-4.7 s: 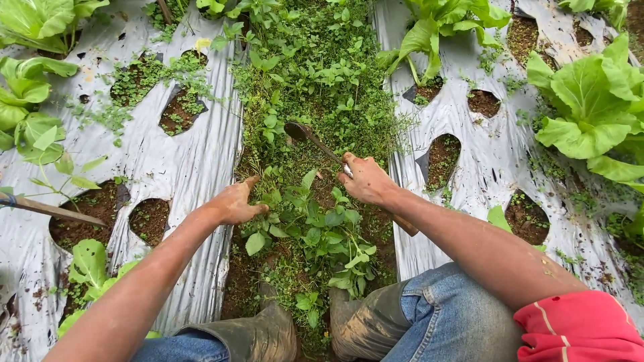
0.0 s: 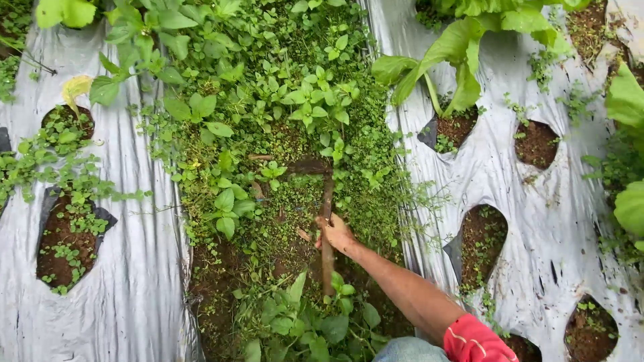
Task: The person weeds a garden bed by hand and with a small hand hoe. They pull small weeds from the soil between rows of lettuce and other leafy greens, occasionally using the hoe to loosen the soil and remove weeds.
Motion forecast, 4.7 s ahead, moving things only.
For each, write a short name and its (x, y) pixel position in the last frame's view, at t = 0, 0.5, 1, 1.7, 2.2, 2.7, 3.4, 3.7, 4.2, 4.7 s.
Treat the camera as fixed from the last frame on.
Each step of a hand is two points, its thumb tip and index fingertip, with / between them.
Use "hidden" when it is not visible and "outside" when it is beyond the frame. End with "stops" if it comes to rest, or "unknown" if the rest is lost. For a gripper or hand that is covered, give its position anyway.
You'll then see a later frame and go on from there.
small hand hoe with wooden handle: (327, 211) (311, 232) stops
small round brown stone: hidden hidden hidden hidden (580, 315) (558, 282) (403, 245) (488, 227) outside (477, 164)
right hand: (321, 222)/(320, 226) (470, 214)/(468, 208) (594, 299)/(585, 298) (564, 308)/(586, 288) (567, 310)/(580, 285) (606, 277)/(616, 262) (376, 263)/(377, 236) (447, 205)/(448, 198) outside (464, 164)/(473, 159)

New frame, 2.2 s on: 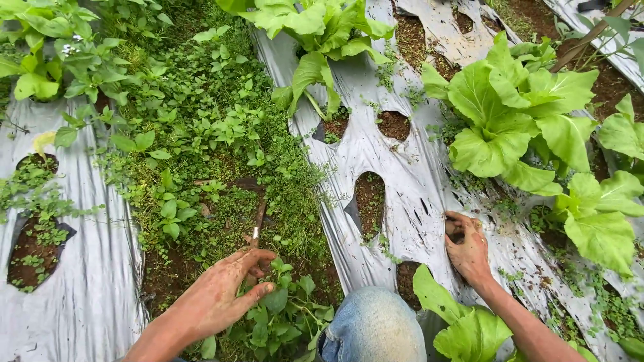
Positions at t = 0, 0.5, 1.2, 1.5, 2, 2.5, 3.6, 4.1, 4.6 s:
small round brown stone: (456, 235) (408, 199) (286, 188) (329, 158) (412, 99) (351, 141) (359, 102) hidden hidden
left hand: (272, 283)/(276, 262) (273, 276)/(276, 252) (233, 242)/(241, 218) (231, 257)/(238, 236) (226, 254)/(232, 234) (235, 242)/(234, 222) (279, 177)/(285, 124) (196, 225)/(177, 206) (180, 263)/(159, 222)
right hand: (445, 234)/(450, 213) (430, 185)/(432, 174) (261, 197)/(263, 182) (318, 160)/(323, 159) (404, 105)/(415, 99) (338, 140)/(345, 136) (367, 96)/(370, 92) unknown

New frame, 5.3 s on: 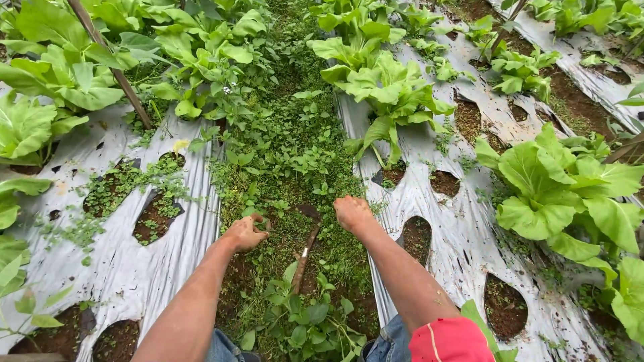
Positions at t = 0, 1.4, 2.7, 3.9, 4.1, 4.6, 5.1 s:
clump of fine wiry weeds: (358, 212) (358, 212) (349, 185) (339, 193) (336, 215) hidden hidden
left hand: (269, 236)/(262, 223) (341, 251)/(331, 242) (363, 193)/(334, 196) (344, 204)/(335, 215) (344, 225)/(336, 231) (343, 213)/(335, 205) (336, 222)/(334, 226)
right hand: (341, 208)/(341, 209) (381, 189)/(381, 187) (370, 199)/(372, 196) stops

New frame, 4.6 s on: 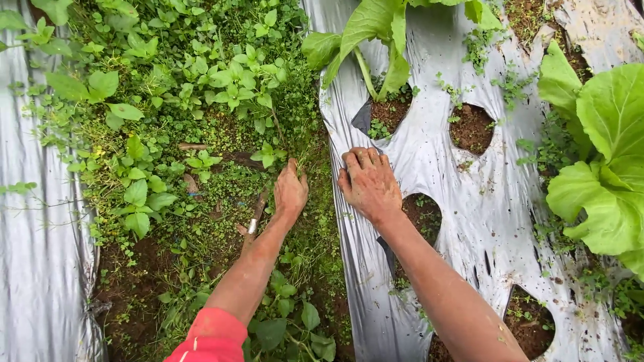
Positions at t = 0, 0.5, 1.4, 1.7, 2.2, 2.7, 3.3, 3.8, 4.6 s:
small lettuce plant with long pale stalks: (364, 42) (364, 42) (364, 42) (364, 42) (364, 42) (364, 42) (364, 42) (357, 43) (351, 45)
left hand: (304, 171)/(292, 156) (293, 184)/(292, 185) (326, 245)/(302, 227) (313, 226)/(304, 225) (307, 213)/(296, 212) (311, 259)/(294, 237) (305, 271)/(300, 248) stops
right hand: (342, 172)/(346, 163) (342, 172)/(346, 163) (340, 171)/(346, 164) (341, 172)/(346, 165) (342, 173)/(347, 165) (342, 170)/(346, 156) (376, 93)/(400, 75) (372, 103)/(389, 85) (377, 97)/(399, 74)

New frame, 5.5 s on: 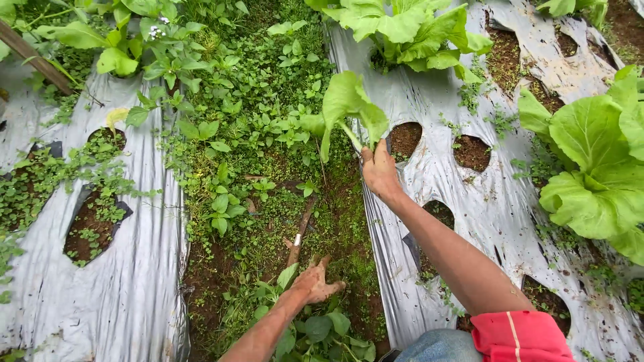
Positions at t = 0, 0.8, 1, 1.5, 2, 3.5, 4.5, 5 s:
small lettuce plant with long pale stalks: (345, 113) (200, 284) (209, 246) (226, 250) (230, 266) (269, 251) (257, 292) (268, 281)
left hand: (345, 283)/(327, 253) (260, 226)/(265, 240) (253, 227)/(259, 233) (275, 232)/(266, 219) (261, 231)/(259, 225) (262, 231)/(258, 220) (275, 269)/(273, 272) (274, 241)/(270, 255)
right hand: (366, 147)/(369, 148) (269, 249)/(279, 247) (272, 246)/(279, 259) (264, 255)/(273, 243) (249, 279)/(263, 250) (277, 261)/(268, 246) (267, 288)/(266, 258) (283, 258)/(278, 221)

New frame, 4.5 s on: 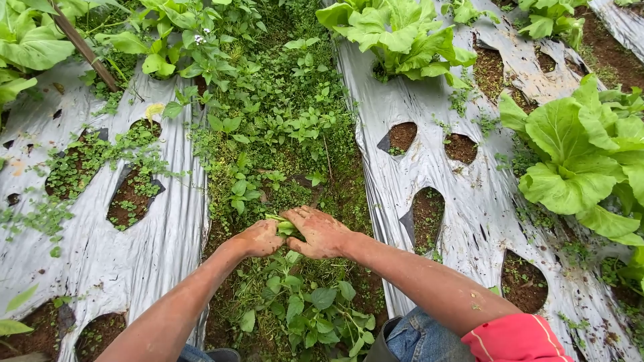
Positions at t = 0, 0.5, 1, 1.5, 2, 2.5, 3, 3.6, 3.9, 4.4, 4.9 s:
small hand hoe with wooden handle: hidden hidden hidden (304, 225) (304, 225) (304, 225) (309, 203) (307, 244) (323, 192) (299, 248) (305, 252)
small lettuce plant with long pale stalks: (283, 226) (294, 209) (295, 222) (309, 252) (296, 281) (296, 281) hidden hidden hidden hidden hidden
left hand: (288, 241)/(285, 244) (290, 207)/(285, 223) (292, 205)/(285, 221) (293, 247)/(281, 254) (272, 258)/(270, 239) (300, 342)/(298, 317) (311, 342)/(302, 311) (313, 338)/(302, 305) (313, 337)/(302, 304) (313, 334)/(303, 306) (312, 330)/(302, 302)
right hand: (285, 242)/(283, 222) (297, 221)/(294, 193) (301, 233)/(298, 226) (307, 261)/(318, 236) (355, 211)/(363, 209) (315, 234)/(314, 237) (302, 223)/(308, 225) (324, 263)/(326, 250) (320, 230)/(326, 225) (315, 270)/(316, 259) (321, 274)/(321, 260)

